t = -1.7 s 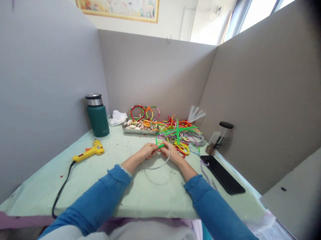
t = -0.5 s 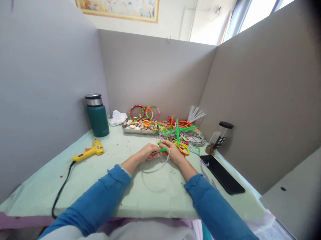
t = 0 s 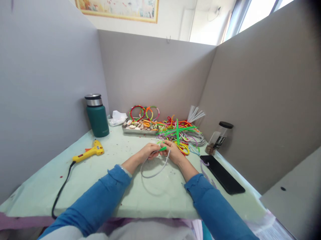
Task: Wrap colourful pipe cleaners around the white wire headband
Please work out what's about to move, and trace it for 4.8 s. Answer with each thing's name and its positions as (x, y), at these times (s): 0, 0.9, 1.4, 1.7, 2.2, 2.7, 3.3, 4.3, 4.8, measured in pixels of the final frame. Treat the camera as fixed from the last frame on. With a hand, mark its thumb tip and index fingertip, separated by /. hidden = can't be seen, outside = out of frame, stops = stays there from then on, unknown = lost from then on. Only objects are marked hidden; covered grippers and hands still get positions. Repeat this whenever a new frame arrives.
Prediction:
white wire headband: (161, 170) (163, 159) (164, 160) (166, 164) (163, 158) (163, 157) (163, 157) (162, 153) (167, 168)
green pipe cleaner: (163, 149) (160, 140) (160, 141) (160, 142) (159, 142) (159, 142) (159, 143) (158, 141) (158, 147)
left hand: (162, 147)/(161, 154) (160, 144)/(158, 141) (160, 145)/(156, 144) (159, 143)/(156, 145) (159, 142)/(155, 146) (159, 143)/(155, 147) (159, 143)/(155, 148) (157, 142)/(157, 148) (160, 148)/(161, 151)
right hand: (161, 144)/(162, 146) (161, 145)/(164, 147) (159, 147)/(163, 150) (159, 147)/(163, 150) (158, 147)/(161, 150) (158, 147)/(160, 152) (158, 148)/(157, 149) (159, 147)/(156, 146) (159, 147)/(156, 144)

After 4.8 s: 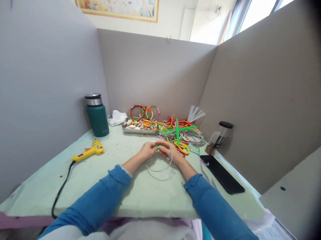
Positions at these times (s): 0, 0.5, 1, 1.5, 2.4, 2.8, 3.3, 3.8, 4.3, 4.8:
white wire headband: (167, 167) (165, 160) (165, 163) (167, 168) (167, 167) (166, 163) (165, 158) (166, 159) (166, 163) (166, 164)
right hand: (159, 147)/(156, 144) (159, 146)/(160, 145) (159, 145)/(160, 146) (160, 144)/(160, 147) (160, 144)/(161, 148) (159, 145)/(161, 149) (158, 146)/(159, 147) stops

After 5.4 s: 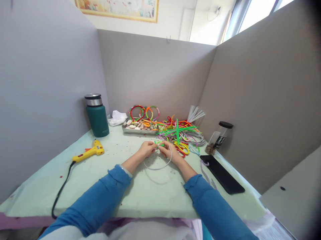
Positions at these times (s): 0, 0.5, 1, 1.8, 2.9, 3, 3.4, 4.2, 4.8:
white wire headband: (166, 165) (167, 166) (166, 167) (167, 167) (167, 167) (167, 167) (167, 165) (166, 160) (164, 159)
left hand: (159, 144)/(155, 149) (160, 144)/(156, 148) (158, 145)/(156, 147) (156, 145)/(159, 144) (158, 146)/(161, 145) (158, 147)/(161, 145) (158, 147)/(160, 147) (159, 148)/(159, 150) (159, 148)/(157, 151)

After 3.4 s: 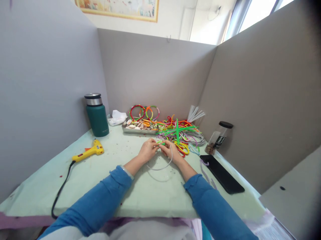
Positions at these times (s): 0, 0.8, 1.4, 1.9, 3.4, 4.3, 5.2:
white wire headband: (167, 165) (166, 160) (164, 159) (165, 158) (167, 168) (165, 161) (166, 170)

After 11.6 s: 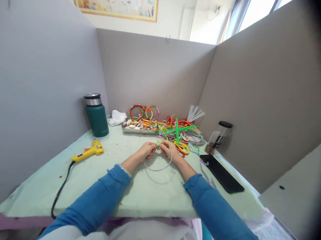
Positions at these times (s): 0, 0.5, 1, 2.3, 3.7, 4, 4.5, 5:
white wire headband: (167, 167) (166, 167) (166, 169) (168, 168) (168, 168) (167, 166) (167, 165) (166, 160)

